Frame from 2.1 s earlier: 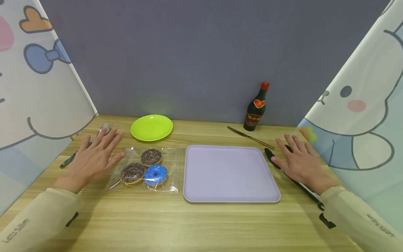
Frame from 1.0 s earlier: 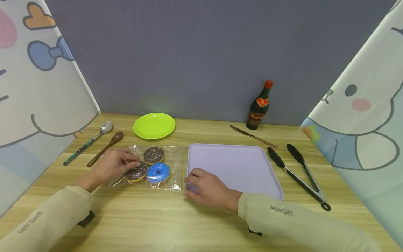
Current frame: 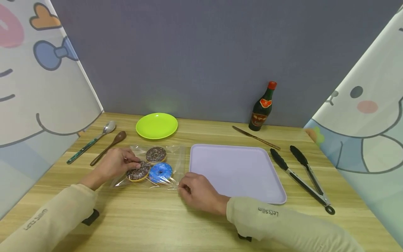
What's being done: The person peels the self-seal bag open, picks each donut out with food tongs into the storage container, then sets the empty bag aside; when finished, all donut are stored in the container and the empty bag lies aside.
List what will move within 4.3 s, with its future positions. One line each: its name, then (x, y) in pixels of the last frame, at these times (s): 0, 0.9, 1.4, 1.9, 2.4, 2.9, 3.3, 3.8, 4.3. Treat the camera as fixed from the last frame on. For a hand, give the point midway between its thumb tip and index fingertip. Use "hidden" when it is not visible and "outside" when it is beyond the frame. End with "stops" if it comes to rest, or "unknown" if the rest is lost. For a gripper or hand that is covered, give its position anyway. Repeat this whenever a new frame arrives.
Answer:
right hand: (178, 193) (186, 194) (181, 180) (177, 174) (186, 172) (191, 172) (187, 166) (179, 160) (182, 159)

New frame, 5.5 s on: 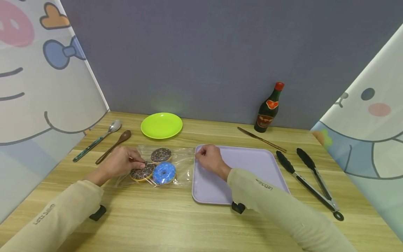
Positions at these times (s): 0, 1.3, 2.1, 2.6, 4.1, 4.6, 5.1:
right hand: (197, 158) (194, 151) (192, 167) (191, 173) (216, 178) (304, 186) (327, 191)

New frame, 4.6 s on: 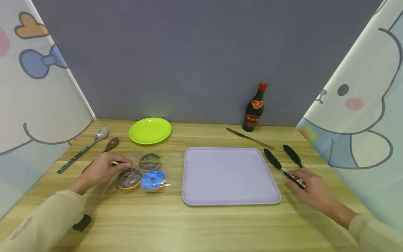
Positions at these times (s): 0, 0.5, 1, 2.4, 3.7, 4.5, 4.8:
black and steel food tongs: (295, 174) (298, 177) (297, 175) (256, 172) (209, 172) (200, 171) (199, 171)
right hand: (290, 181) (312, 184) (304, 182) (263, 178) (213, 176) (202, 173) (200, 174)

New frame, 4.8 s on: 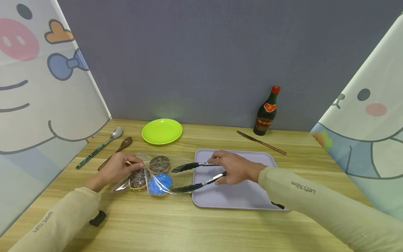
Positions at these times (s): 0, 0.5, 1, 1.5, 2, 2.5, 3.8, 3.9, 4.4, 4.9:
blue frosted donut: (160, 184) (160, 184) (159, 185) (166, 178) (181, 171) (201, 166) (212, 165) stops
black and steel food tongs: (209, 173) (204, 174) (204, 175) (210, 173) (224, 170) (242, 170) (254, 171) (252, 172) (235, 177) (220, 176)
right hand: (210, 175) (205, 176) (205, 178) (213, 176) (228, 174) (247, 174) (258, 175) (256, 177) (238, 182) (222, 182)

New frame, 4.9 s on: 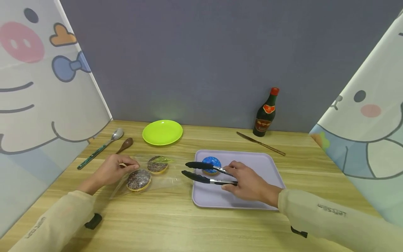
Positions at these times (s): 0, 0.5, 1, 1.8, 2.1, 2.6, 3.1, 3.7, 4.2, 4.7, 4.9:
chocolate sprinkle donut: (157, 165) (157, 165) (157, 165) (157, 165) (157, 165) (160, 168) (175, 172) (196, 178) (217, 180) (231, 173) (234, 170)
black and steel food tongs: (220, 176) (209, 175) (198, 175) (192, 176) (192, 176) (196, 178) (214, 184) (240, 194) (262, 199) (273, 194) (275, 190)
right hand: (222, 182) (211, 181) (199, 180) (193, 182) (193, 181) (198, 184) (218, 190) (244, 200) (266, 206) (279, 201) (281, 197)

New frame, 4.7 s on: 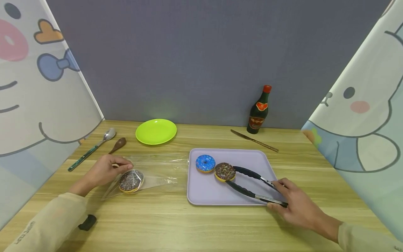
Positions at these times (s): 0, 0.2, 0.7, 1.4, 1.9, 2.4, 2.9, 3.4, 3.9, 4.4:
chocolate sprinkle donut: (225, 172) (228, 168) (230, 164) stops
black and steel food tongs: (267, 191) (269, 187) (269, 183) (259, 178) (229, 181) (211, 178) (194, 177) (183, 174) (179, 174) (176, 175)
right hand: (272, 197) (274, 194) (275, 190) (264, 184) (233, 185) (213, 183) (196, 181) (184, 178) (180, 176) (176, 177)

